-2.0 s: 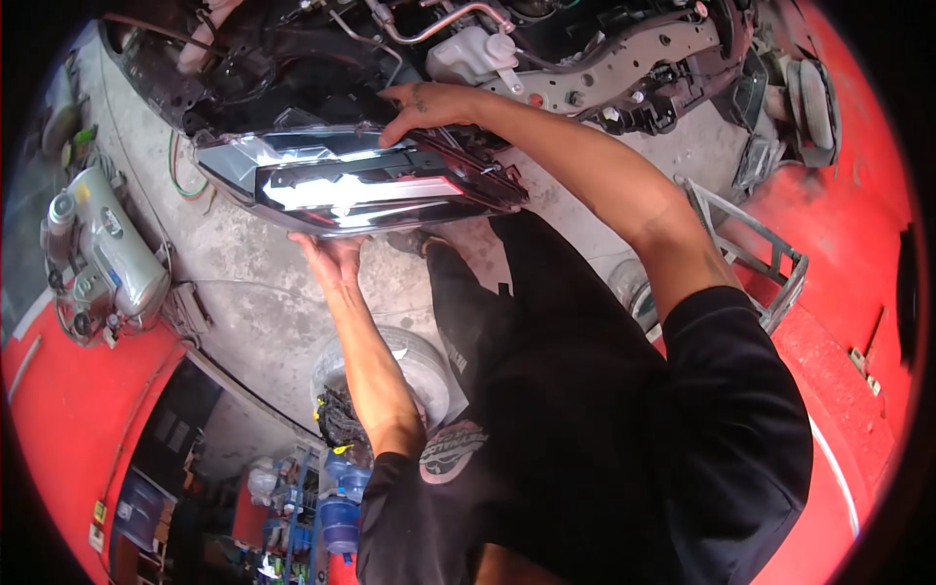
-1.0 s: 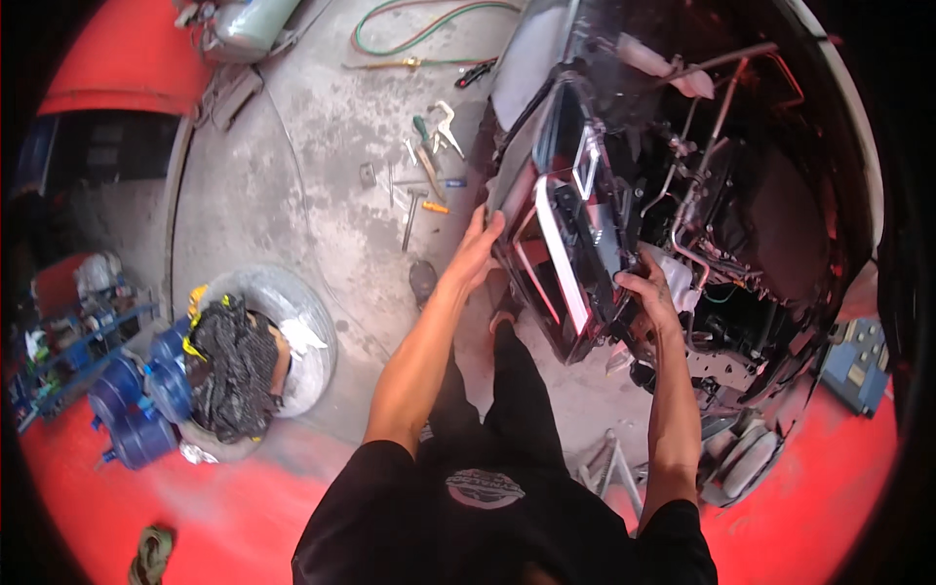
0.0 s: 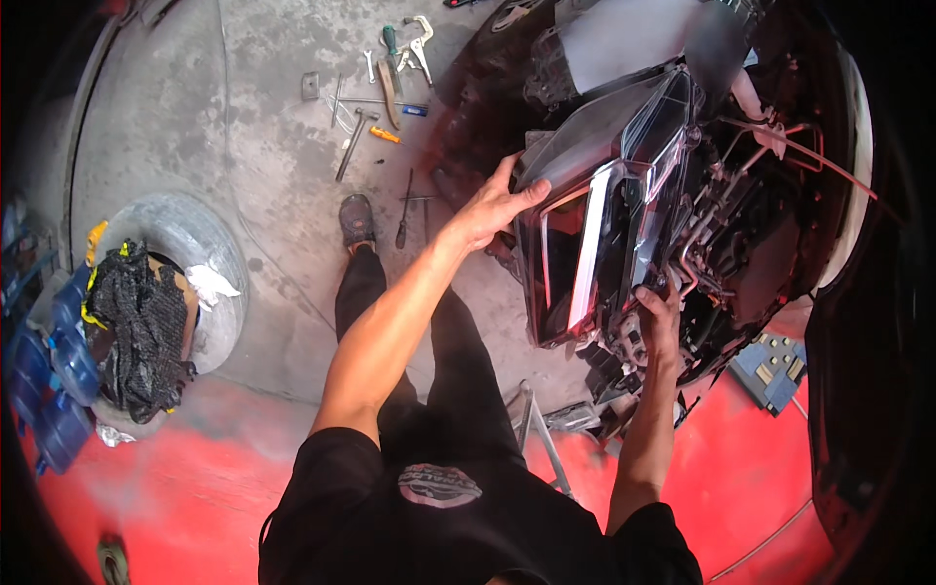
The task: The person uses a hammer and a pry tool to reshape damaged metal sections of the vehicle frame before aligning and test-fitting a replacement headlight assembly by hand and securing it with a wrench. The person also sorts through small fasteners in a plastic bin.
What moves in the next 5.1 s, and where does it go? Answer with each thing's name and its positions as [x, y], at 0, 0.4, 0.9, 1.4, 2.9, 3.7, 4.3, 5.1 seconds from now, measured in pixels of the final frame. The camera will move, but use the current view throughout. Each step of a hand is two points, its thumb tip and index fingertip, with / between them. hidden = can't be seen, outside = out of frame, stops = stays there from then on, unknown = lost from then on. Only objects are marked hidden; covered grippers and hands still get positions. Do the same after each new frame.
headlight assembly: [603, 216] [605, 207] [596, 199] [608, 205] [598, 196] [667, 309] [585, 192] [621, 193]
small dark bolt: hidden hidden hidden hidden hidden hidden [508, 110] [672, 41]
left hand: [548, 185]/[526, 151] [552, 181]/[529, 147] [540, 181]/[522, 149] [549, 182]/[526, 147] [532, 205]/[522, 177] [377, 167]/[378, 162] [494, 118]/[490, 99] [684, 54]/[680, 42]
right hand: [642, 290]/[650, 253] [641, 287]/[652, 253] [629, 286]/[643, 252] [638, 285]/[648, 255] [638, 267]/[659, 247] [706, 334]/[698, 323] [627, 258]/[657, 241] [600, 261]/[639, 239]

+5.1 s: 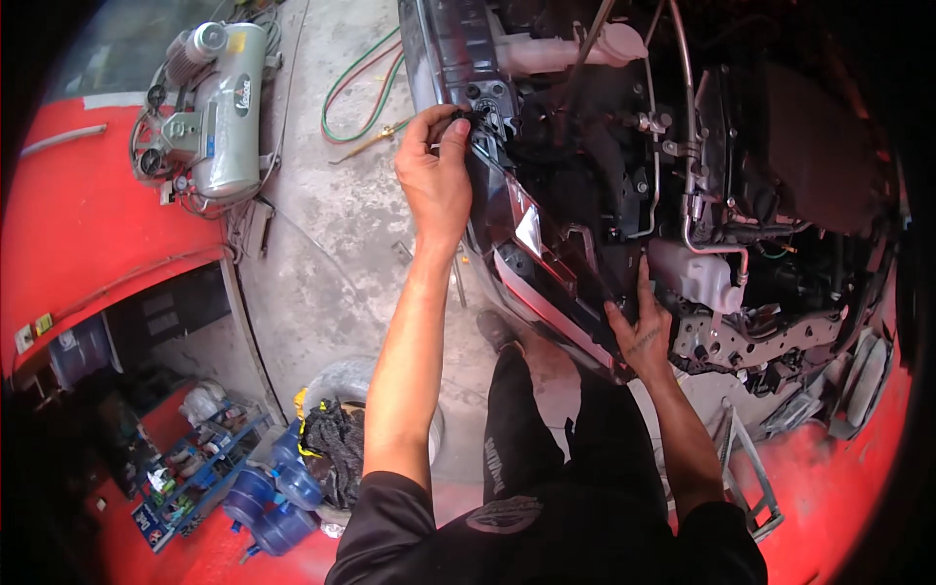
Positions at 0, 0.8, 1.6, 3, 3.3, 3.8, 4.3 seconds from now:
headlight assembly: [544, 263] [536, 264] [536, 261] [571, 258] [556, 266] [566, 310] [583, 317]
small dark bolt: [445, 127] [481, 108] [440, 102] hidden hidden hidden hidden
left hand: [461, 121]/[455, 111] [479, 111]/[478, 102] [481, 110]/[444, 101] [540, 504]/[551, 501] [557, 457]/[570, 441] [583, 356]/[610, 340] [581, 351]/[600, 333]
right hand: [610, 307]/[647, 256] [603, 309]/[643, 258] [600, 310]/[639, 256] [630, 296]/[665, 251] [618, 294]/[654, 246] [602, 287]/[648, 236] [663, 399]/[670, 384]

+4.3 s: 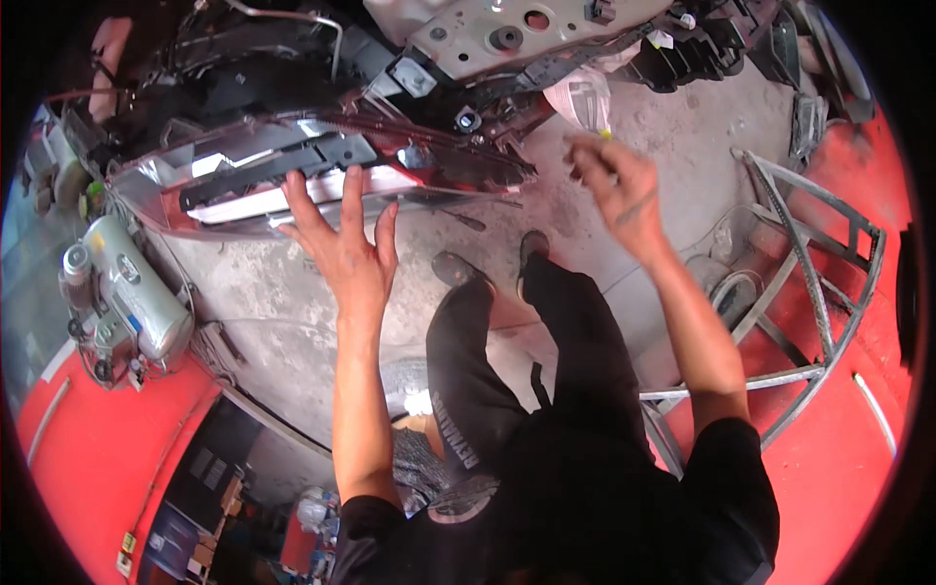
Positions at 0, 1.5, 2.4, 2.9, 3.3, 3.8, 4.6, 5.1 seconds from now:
headlight assembly: [322, 173] [450, 50] [343, 41] [333, 56] [310, 102] [297, 104] [283, 149] [275, 144]
small dark bolt: hidden hidden [348, 185] [395, 237] [442, 206] [436, 203] hidden hidden
left hand: [393, 205]/[355, 165] [348, 118]/[346, 115] [351, 189]/[347, 180] [398, 240]/[388, 234] [437, 209]/[435, 200] [437, 210]/[433, 200] [272, 223]/[257, 170] [271, 219]/[255, 166]
right hand: [573, 161]/[564, 134] [568, 155]/[609, 97] [531, 155]/[564, 93] [521, 154]/[537, 115] [480, 183]/[467, 163] [476, 177]/[461, 164] [486, 163]/[480, 136] [485, 161]/[474, 139]

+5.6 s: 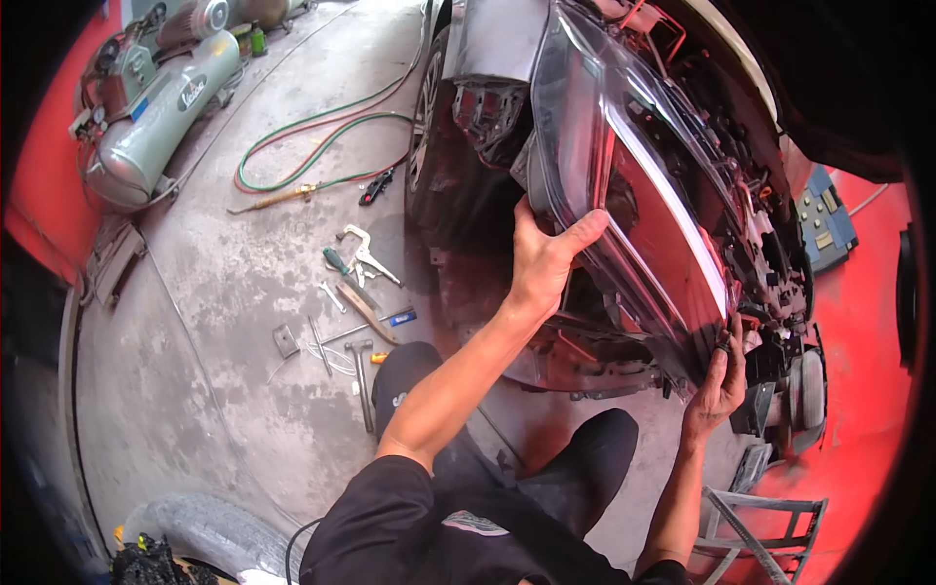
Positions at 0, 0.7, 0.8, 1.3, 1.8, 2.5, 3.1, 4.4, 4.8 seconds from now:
headlight assembly: [636, 197] [635, 202] [633, 197] [627, 216] [566, 248] [527, 255] [541, 245] [540, 240] [563, 253]
small dark bolt: hidden hidden hidden hidden [728, 364] [714, 327] hidden hidden hidden
left hand: [601, 219]/[561, 185] [599, 213]/[552, 180] [598, 224]/[550, 178] [571, 229]/[506, 175] [539, 184]/[518, 156] [510, 183]/[493, 161] [510, 182]/[495, 161] [513, 177]/[503, 152] [550, 170]/[533, 146]
right hand: [726, 354]/[733, 331] [731, 353]/[736, 338] [729, 355]/[735, 340] [711, 352]/[718, 337] [720, 374]/[727, 359] [710, 337]/[715, 323] [707, 329]/[707, 329] [699, 319]/[695, 309] [707, 322]/[705, 312]

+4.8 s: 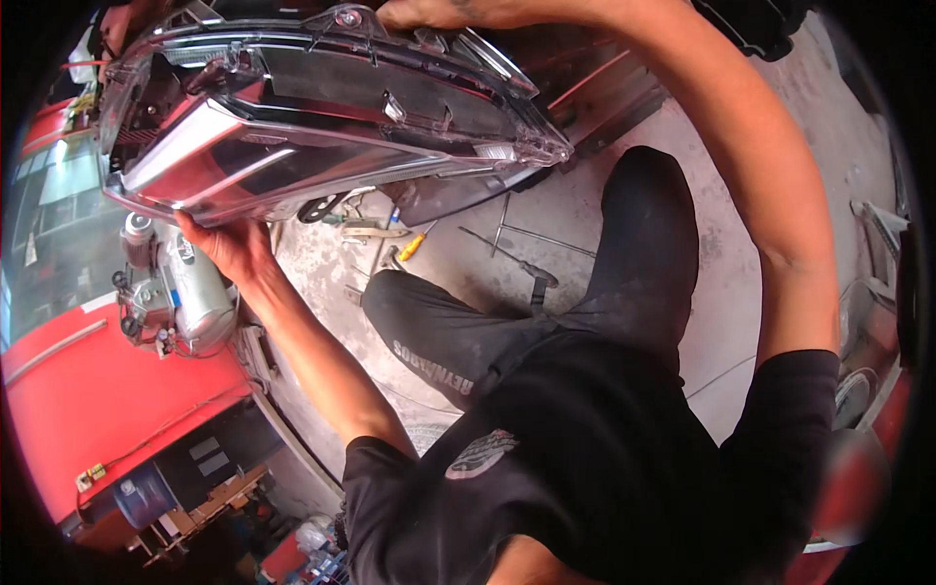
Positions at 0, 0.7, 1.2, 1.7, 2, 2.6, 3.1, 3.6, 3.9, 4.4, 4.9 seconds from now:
headlight assembly: [322, 124] [343, 110] [350, 123] [318, 125] [287, 165] [262, 167] [252, 165] [245, 162] [251, 162] [263, 164] [251, 163]
T-handle socket wrench: [541, 237] [541, 237] [503, 229] [516, 225] [538, 219] hidden hidden hidden hidden hidden hidden
left hand: [177, 217]/[188, 176] [179, 226]/[184, 184] [178, 209]/[188, 179] [189, 235]/[198, 204] [185, 231]/[214, 193] [197, 234]/[224, 193] [205, 234]/[231, 190] [198, 232]/[228, 187] [202, 232]/[235, 187] [210, 232]/[248, 186] [206, 233]/[236, 193]
right hand: [398, 33]/[398, 17] outside [513, 224]/[517, 213] [508, 217]/[508, 214] [542, 266]/[544, 263] unknown

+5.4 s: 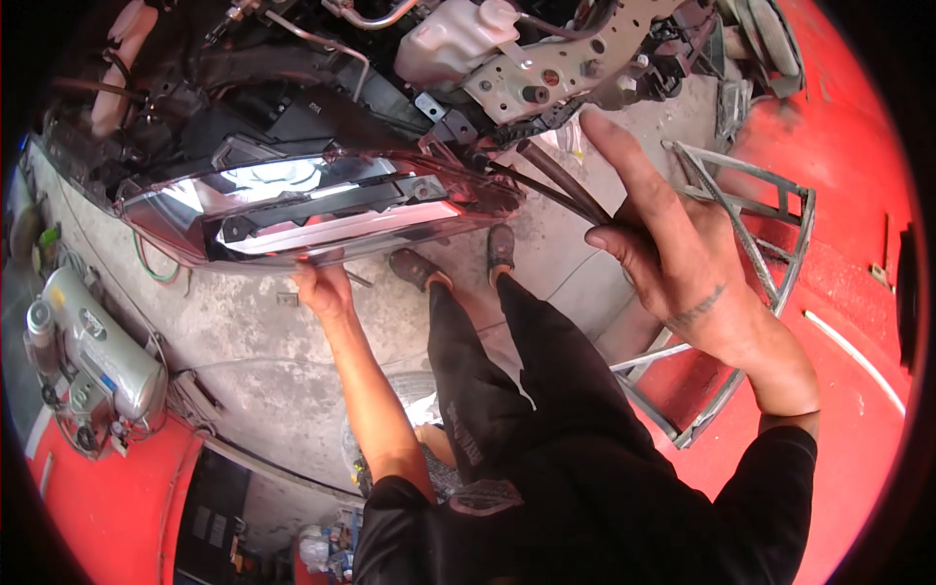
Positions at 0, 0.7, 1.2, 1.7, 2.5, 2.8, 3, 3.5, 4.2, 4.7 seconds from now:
T-handle socket wrench: [570, 205] [573, 203] [581, 211] [558, 197] [569, 204] [537, 183] [550, 191] [571, 196] [572, 191] [546, 183]
right hand: [611, 243]/[589, 168] [608, 242]/[585, 171] [634, 246]/[603, 189] [626, 260]/[586, 205] [632, 256]/[590, 193] [605, 248]/[579, 185] [624, 260]/[578, 198] [621, 230]/[603, 185] [623, 236]/[596, 179] [606, 239]/[572, 187]

